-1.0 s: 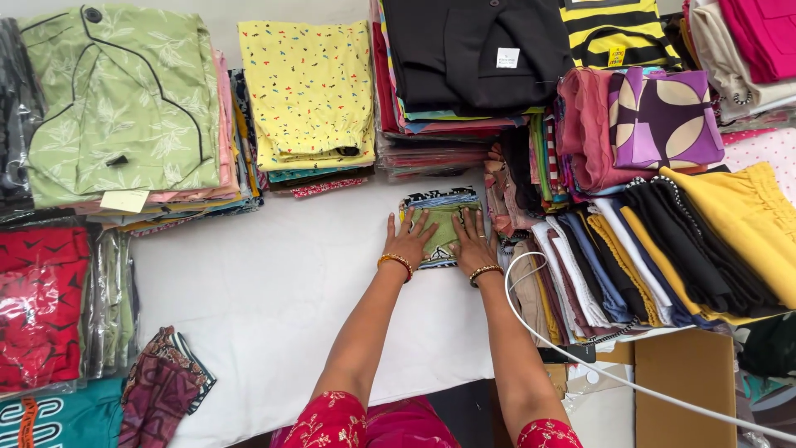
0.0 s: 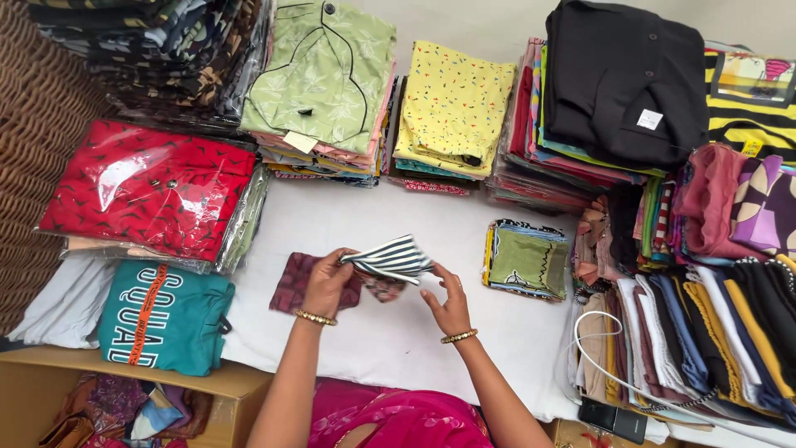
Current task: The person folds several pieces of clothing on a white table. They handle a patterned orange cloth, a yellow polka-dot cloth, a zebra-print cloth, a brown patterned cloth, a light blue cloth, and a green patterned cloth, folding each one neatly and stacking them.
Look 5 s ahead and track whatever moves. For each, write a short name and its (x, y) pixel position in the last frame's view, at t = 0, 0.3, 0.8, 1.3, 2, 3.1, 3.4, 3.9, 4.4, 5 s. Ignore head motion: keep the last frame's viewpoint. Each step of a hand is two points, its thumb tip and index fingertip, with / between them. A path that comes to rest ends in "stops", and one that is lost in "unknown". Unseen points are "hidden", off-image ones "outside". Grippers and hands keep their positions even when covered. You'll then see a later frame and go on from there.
brown and orange patterned cloth: (383, 287) (394, 255) (380, 274) (381, 279) (423, 229) (403, 277) (397, 270) (398, 265) (420, 214) (416, 241)
black and white striped cloth: (392, 259) (395, 295) (403, 310) stops
maroon geometric-print cloth: (311, 284) (311, 284) (306, 267) (284, 287) stops
left hand: (351, 267)/(353, 258) (342, 291)/(348, 273) (305, 293)/(311, 281) (336, 281)/(344, 265) (369, 205)/(374, 198) (354, 289)/(362, 274) (350, 259)/(349, 246) (359, 257)/(357, 237) (367, 214)/(362, 204) (353, 263)/(363, 257)
right hand: (422, 294)/(431, 266) (446, 295)/(456, 267) (425, 304)/(422, 280) (412, 262)/(416, 249) (481, 211)/(488, 200) (461, 288)/(459, 287) (447, 252)/(452, 248) (442, 258)/(443, 244) (471, 220)/(473, 213) (472, 270)/(464, 262)

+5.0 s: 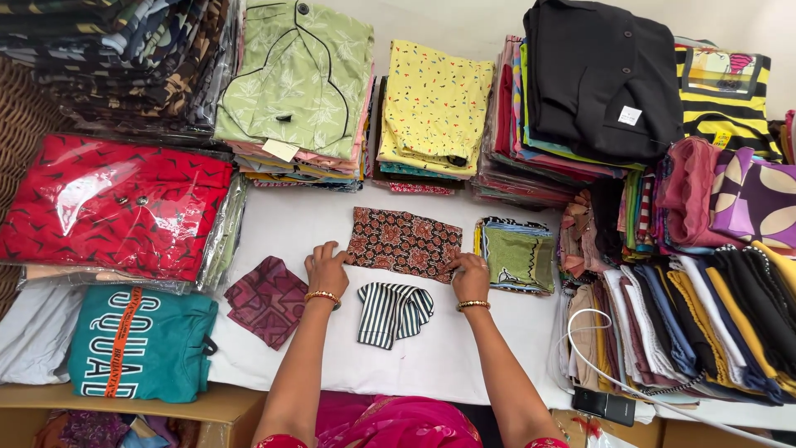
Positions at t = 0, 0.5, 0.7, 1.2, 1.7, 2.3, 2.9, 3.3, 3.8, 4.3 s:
brown and orange patterned cloth: (404, 244) (406, 244) (406, 244) (405, 245) (430, 249) (431, 249) (430, 252) (424, 256) (462, 250) (516, 268)
left hand: (341, 269)/(350, 263) (359, 257)/(347, 249) (354, 253)/(347, 250) (365, 254)/(362, 229) (435, 290)/(453, 254) (391, 266)/(393, 247) (406, 277)/(403, 255) (404, 244)/(394, 231) (407, 240)/(418, 229) (501, 260)/(508, 243)
right hand: (461, 270)/(453, 264) (450, 280)/(451, 264) (440, 287)/(444, 270) (437, 283)/(438, 263) (453, 262)/(454, 252) (455, 255)/(467, 237) (446, 246)/(449, 235) (432, 257)/(440, 254) (482, 250)/(486, 243) (544, 268)/(546, 268)

